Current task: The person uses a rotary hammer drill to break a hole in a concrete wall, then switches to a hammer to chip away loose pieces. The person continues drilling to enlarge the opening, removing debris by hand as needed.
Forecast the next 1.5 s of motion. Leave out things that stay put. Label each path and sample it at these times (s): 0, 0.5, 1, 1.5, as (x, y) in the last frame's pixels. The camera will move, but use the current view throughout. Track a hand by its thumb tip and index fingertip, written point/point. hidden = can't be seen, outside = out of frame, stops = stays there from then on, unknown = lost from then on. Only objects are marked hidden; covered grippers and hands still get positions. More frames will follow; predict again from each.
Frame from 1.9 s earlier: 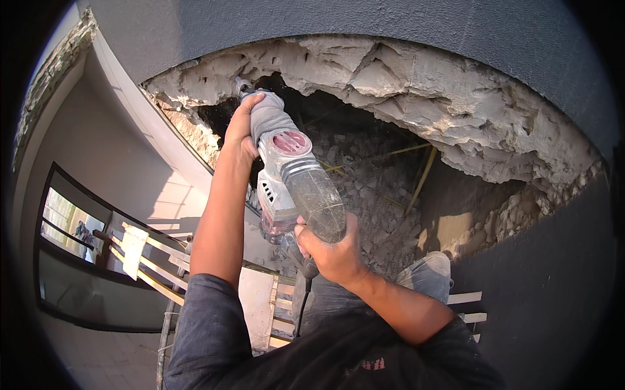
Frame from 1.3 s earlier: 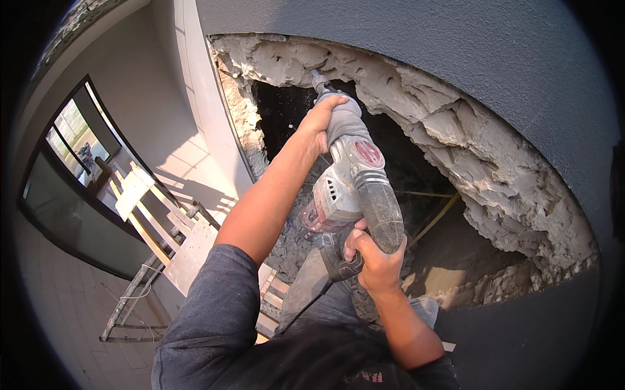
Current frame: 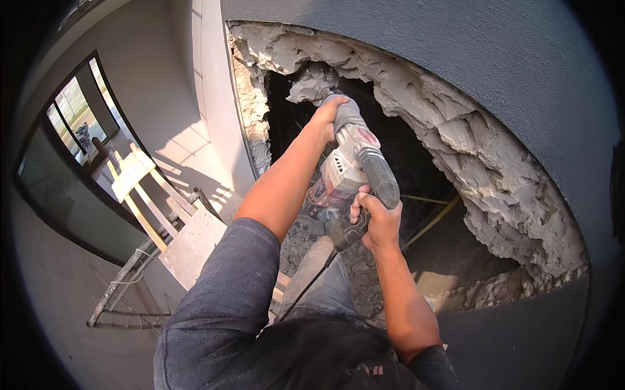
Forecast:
grey rotary hammer drill: (353, 156) (321, 224) (378, 247) (320, 247)
left hand: (344, 102)/(349, 114) (299, 174)/(304, 180) (368, 178)/(369, 179) (292, 179)/(301, 180)
right hand: (360, 200)/(359, 194) (340, 272)/(337, 267) (372, 315)/(372, 305) (343, 319)/(348, 299)

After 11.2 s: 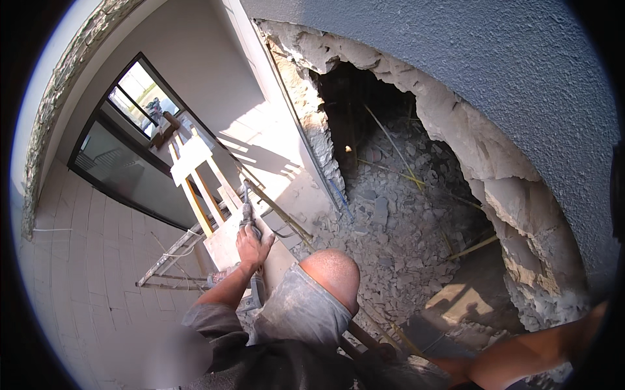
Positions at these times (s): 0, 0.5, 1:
grey rotary hammer drill: (251, 259) (253, 273) (234, 313)
left hand: (279, 235)/(255, 222) (252, 296)/(272, 297) (420, 283)/(404, 209)

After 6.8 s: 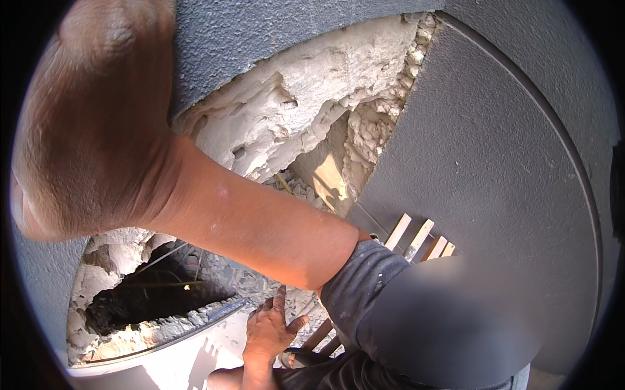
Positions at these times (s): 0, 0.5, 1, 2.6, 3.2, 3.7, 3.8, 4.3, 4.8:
ball-peen hammer with yellow handle: hidden hidden hidden hidden hidden (414, 267) (413, 273) (406, 277) (455, 125)
left hand: (310, 321)/(278, 289) (315, 322)/(282, 290) (313, 327)/(280, 293) (312, 329)/(280, 296) (274, 311)/(245, 281) (111, 266)/(148, 257) (112, 264)/(149, 255) (108, 263)/(139, 252) (110, 262)/(134, 244)

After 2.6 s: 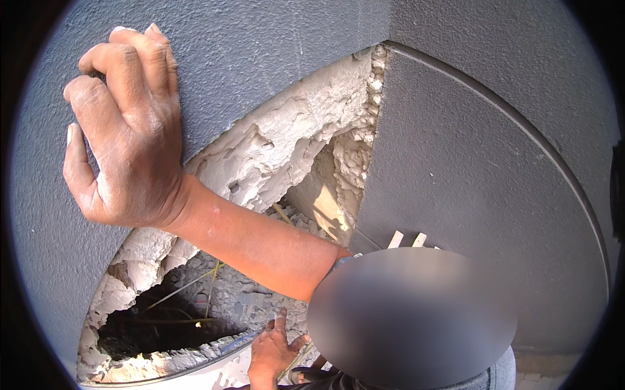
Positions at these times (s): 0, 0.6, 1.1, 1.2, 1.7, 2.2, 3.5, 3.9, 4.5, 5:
ball-peen hammer with yellow handle: hidden hidden (411, 278) (412, 285) (406, 290) (413, 139) (401, 90) (428, 100) (420, 124) (428, 119)
left hand: (313, 340)/(282, 313) (274, 320)/(249, 298) (128, 285)/(161, 281) (129, 283)/(161, 280) (125, 283)/(152, 278) (126, 282)/(148, 271) (130, 279)/(150, 271) (132, 280)/(151, 271) (145, 296)/(168, 291) (130, 280)/(137, 270)
right hand: (80, 133)/(80, 99) (94, 145)/(95, 110) (409, 267)/(420, 252) (411, 289)/(425, 275) (410, 300)/(414, 294) (419, 156)/(396, 164) (402, 106)/(386, 121) (405, 101)/(393, 119) (412, 139)/(399, 158) (412, 131)/(403, 152)

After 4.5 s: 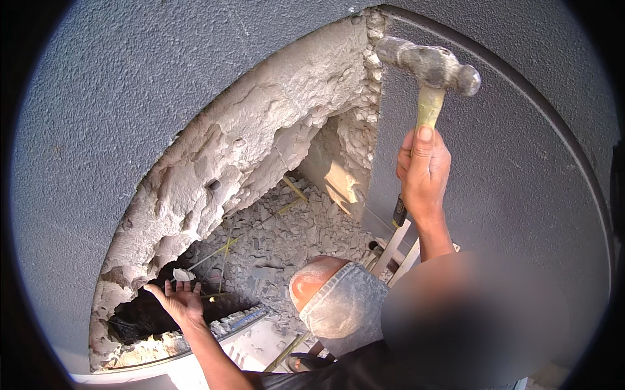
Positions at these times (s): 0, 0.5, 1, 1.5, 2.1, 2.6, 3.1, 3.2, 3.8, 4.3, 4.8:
ball-peen hammer with yellow handle: (429, 107) (439, 102) (382, 114) (390, 122) (378, 108) (396, 128) (418, 106) (444, 125) (374, 131) (347, 137) (364, 146)
left hand: (144, 286)/(170, 276) (128, 274)/(138, 259) (130, 266)/(143, 255) (130, 267)/(142, 255) (131, 270)/(143, 259) (128, 269)/(140, 257) (126, 270)/(138, 257) (127, 269)/(138, 255) (125, 269)/(138, 257) stops
right hand: (416, 126)/(401, 147) (418, 116)/(408, 139) (394, 118)/(398, 141) (390, 129)/(397, 156) (385, 122)/(385, 140) (398, 132)/(397, 152) (408, 124)/(399, 140) (411, 130)/(401, 141) (377, 141)/(380, 155) (347, 155)/(351, 167) (358, 158)/(356, 167)

